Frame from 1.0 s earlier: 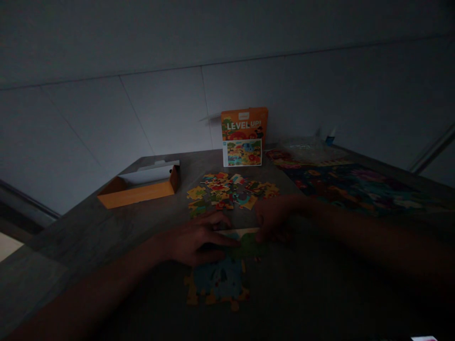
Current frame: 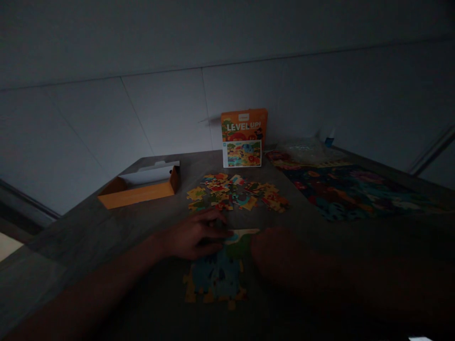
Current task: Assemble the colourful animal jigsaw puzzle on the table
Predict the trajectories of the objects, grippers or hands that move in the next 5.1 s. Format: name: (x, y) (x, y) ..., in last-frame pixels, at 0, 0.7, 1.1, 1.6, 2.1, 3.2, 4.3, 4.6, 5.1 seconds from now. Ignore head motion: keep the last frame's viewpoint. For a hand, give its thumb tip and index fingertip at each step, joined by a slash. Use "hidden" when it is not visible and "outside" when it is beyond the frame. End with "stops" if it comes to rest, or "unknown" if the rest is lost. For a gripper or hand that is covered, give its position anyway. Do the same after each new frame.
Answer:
left hand: (222, 248)/(236, 237) (220, 245)/(234, 237) (211, 216)/(218, 215) (204, 206)/(194, 201) (207, 210)/(203, 203) (211, 215)/(214, 197) (208, 208)/(205, 206) (205, 206)/(205, 206) (195, 198)/(196, 197)

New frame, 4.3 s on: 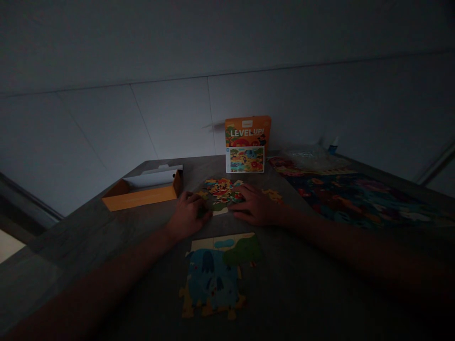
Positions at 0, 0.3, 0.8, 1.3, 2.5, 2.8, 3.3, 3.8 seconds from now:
green puzzle piece with turquoise edge: hidden hidden (198, 216) (199, 217) (202, 213) (204, 213) (206, 209) (209, 204)
left hand: (210, 213)/(207, 211) (208, 211)/(207, 211) (198, 203)/(198, 202) (203, 222)/(195, 211) (203, 221)/(203, 206) (205, 222)/(208, 205) (206, 219)/(209, 199) (206, 212)/(210, 193)
right hand: (234, 215)/(229, 210) (236, 220)/(228, 214) (237, 218)/(233, 216) (237, 216)/(235, 216) (279, 192)/(273, 190) (281, 202)/(273, 200) (290, 226)/(294, 233) (238, 200)/(239, 184)

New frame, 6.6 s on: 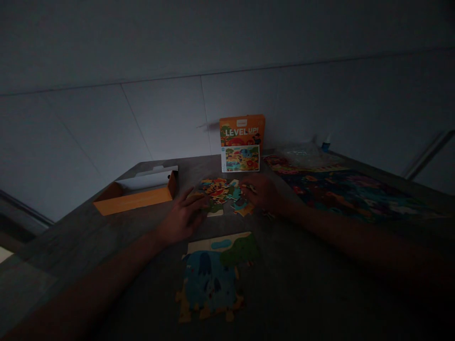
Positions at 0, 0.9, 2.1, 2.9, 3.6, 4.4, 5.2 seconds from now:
turquoise and green puzzle piece: (237, 193) hidden (236, 193) (221, 201) (220, 211) stops
left hand: (203, 214)/(212, 199) (209, 221)/(219, 202) (203, 213)/(204, 193) (207, 220)/(218, 207) (211, 227)/(213, 215) stops
right hand: (243, 188)/(239, 185) (231, 204)/(225, 195) (236, 201)/(235, 186) (226, 215)/(223, 192) (225, 221)/(230, 206) (225, 226)/(235, 211) (224, 227)/(235, 212)

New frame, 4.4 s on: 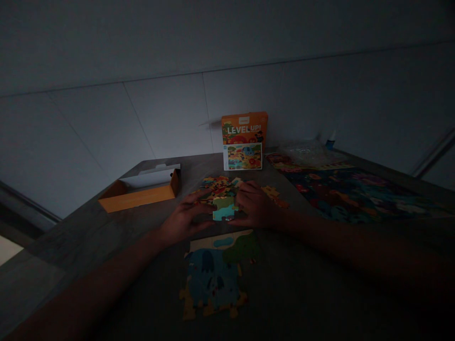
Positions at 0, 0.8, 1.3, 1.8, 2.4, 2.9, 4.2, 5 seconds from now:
turquoise and green puzzle piece: (223, 209) (223, 210) (214, 199) hidden hidden hidden hidden hidden
left hand: (212, 221)/(215, 210) (212, 222)/(214, 212) (207, 210)/(203, 205) (208, 211)/(208, 195) (211, 220)/(216, 208) stops
right hand: (227, 224)/(237, 209) (226, 225)/(237, 210) (231, 201)/(236, 195) (232, 204)/(231, 190) (237, 206)/(233, 205) (236, 205)/(232, 202) (239, 202)/(233, 192) (240, 203)/(234, 193)

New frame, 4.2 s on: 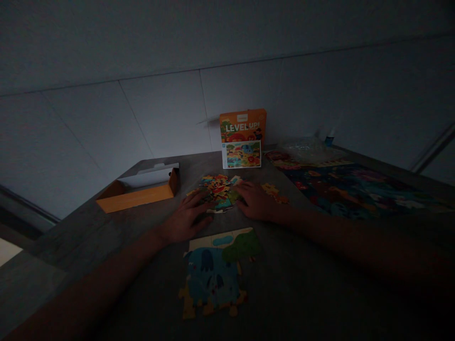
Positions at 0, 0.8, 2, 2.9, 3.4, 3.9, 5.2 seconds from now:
cream and blue puzzle piece: (235, 181) (235, 181) (227, 194) hidden hidden hidden hidden
left hand: (210, 218)/(217, 206) (209, 218)/(216, 207) (209, 224)/(227, 208) (200, 206)/(206, 192) (201, 207)/(205, 196) (206, 214)/(217, 205) (208, 215)/(219, 207)
right hand: (238, 200)/(232, 190) (239, 201)/(233, 191) (234, 204)/(238, 210) (230, 205)/(230, 200) (232, 205)/(232, 206) unknown

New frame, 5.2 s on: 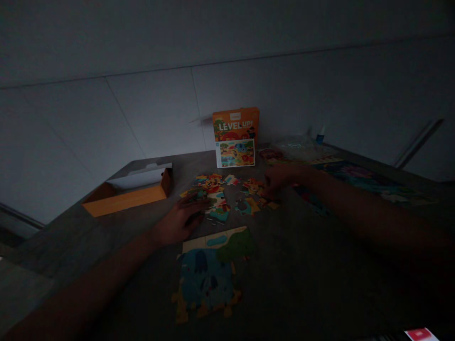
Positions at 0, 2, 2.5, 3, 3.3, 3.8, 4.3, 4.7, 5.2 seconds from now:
orange and brown puzzle piece: (261, 201) (261, 197) (260, 202) (262, 240) (261, 239) (263, 215) (276, 191) (264, 195) (264, 195)
left hand: (201, 216)/(213, 207) (201, 216)/(213, 208) (202, 216)/(213, 209) (208, 248)/(227, 235) (211, 285)/(238, 247) (210, 284)/(234, 244) (209, 282)/(232, 243) (212, 248)/(225, 228) (209, 230)/(216, 216)
right hand: (262, 194)/(270, 186) (267, 207)/(263, 194) (266, 211)/(260, 201) (267, 235)/(259, 236) (256, 237)/(254, 232) (259, 206)/(263, 206) (273, 185)/(275, 185) (250, 185)/(247, 175) (256, 177)/(253, 176)

